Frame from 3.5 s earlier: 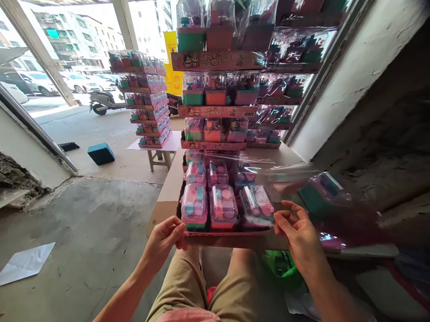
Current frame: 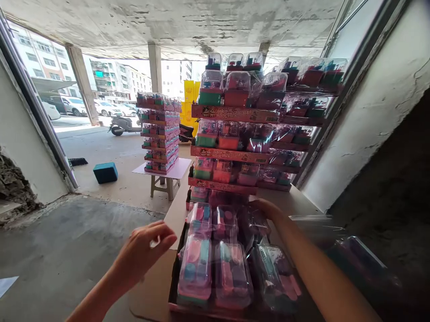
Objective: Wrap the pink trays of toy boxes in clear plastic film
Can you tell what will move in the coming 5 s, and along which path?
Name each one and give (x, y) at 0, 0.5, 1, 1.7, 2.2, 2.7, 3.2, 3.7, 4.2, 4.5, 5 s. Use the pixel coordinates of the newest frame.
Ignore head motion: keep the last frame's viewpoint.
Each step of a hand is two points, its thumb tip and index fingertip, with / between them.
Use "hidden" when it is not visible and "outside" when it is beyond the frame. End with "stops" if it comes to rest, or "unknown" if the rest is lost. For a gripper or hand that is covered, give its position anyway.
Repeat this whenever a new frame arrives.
clear plastic film sheet: hidden (236, 251) (237, 256) (238, 253) (235, 256) (232, 259) (234, 258) (236, 262) (231, 259) stops
green toy box with clear lid: (356, 273) (356, 273) (356, 273) (356, 273) (356, 265) (248, 203) stops
left hand: (179, 238)/(176, 248) (234, 219)/(235, 203) (231, 215)/(230, 207) (229, 213)/(229, 205) (229, 220)/(229, 202) (222, 223)/(226, 192) (169, 270)/(165, 273) (183, 302)/(177, 321) outside (183, 317)/outside (182, 319)/(182, 318)

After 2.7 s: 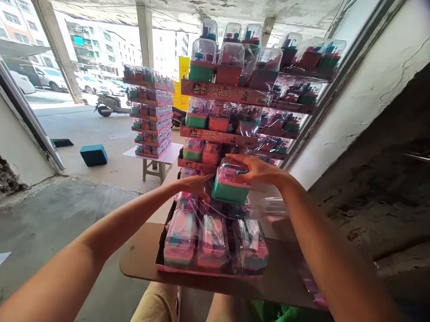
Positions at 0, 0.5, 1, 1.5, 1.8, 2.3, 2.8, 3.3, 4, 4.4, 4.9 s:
left hand: (208, 200)/(214, 173) (155, 237)/(152, 241) (168, 262)/(163, 276) (168, 279)/(168, 279) (168, 274)/(167, 279) (168, 276)/(168, 276) (167, 278)/(167, 271) (167, 271)/(164, 262) stops
right hand: (234, 178)/(227, 155) (260, 273)/(258, 272) (267, 274)/(261, 278) (255, 285)/(253, 288) (256, 283)/(254, 289) (256, 286)/(254, 290) (254, 285)/(251, 286) (253, 284)/(253, 286) (252, 283)/(252, 285) (252, 280)/(251, 282) (250, 279)/(250, 284)

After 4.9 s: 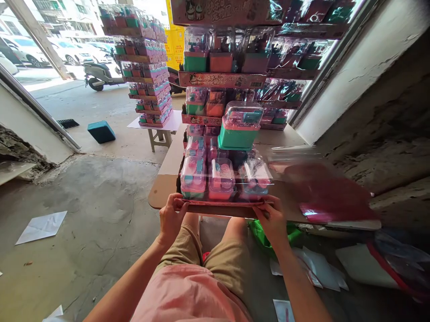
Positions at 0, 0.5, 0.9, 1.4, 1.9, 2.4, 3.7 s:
right hand: (255, 205)/(254, 210) (254, 206)/(254, 209) (254, 205)/(254, 209) (254, 205)/(254, 208) (253, 201)/(261, 200) (247, 201)/(258, 200) (237, 202)/(261, 191)

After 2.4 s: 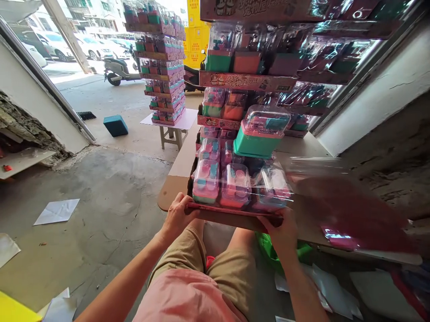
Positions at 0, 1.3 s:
right hand: (262, 214)/(274, 214) (250, 214)/(278, 205)

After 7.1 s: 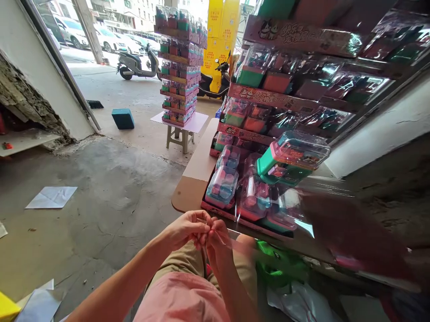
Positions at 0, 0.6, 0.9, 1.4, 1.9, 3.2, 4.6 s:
left hand: (214, 228)/(210, 227) (212, 222)/(205, 230) (215, 224)/(207, 230) (208, 219)/(202, 223) (212, 218)/(202, 222) (205, 207)/(203, 213) (206, 205)/(204, 210)
right hand: (211, 232)/(212, 233) (208, 232)/(212, 227) (209, 230)/(209, 233) (234, 267)/(234, 277) unknown

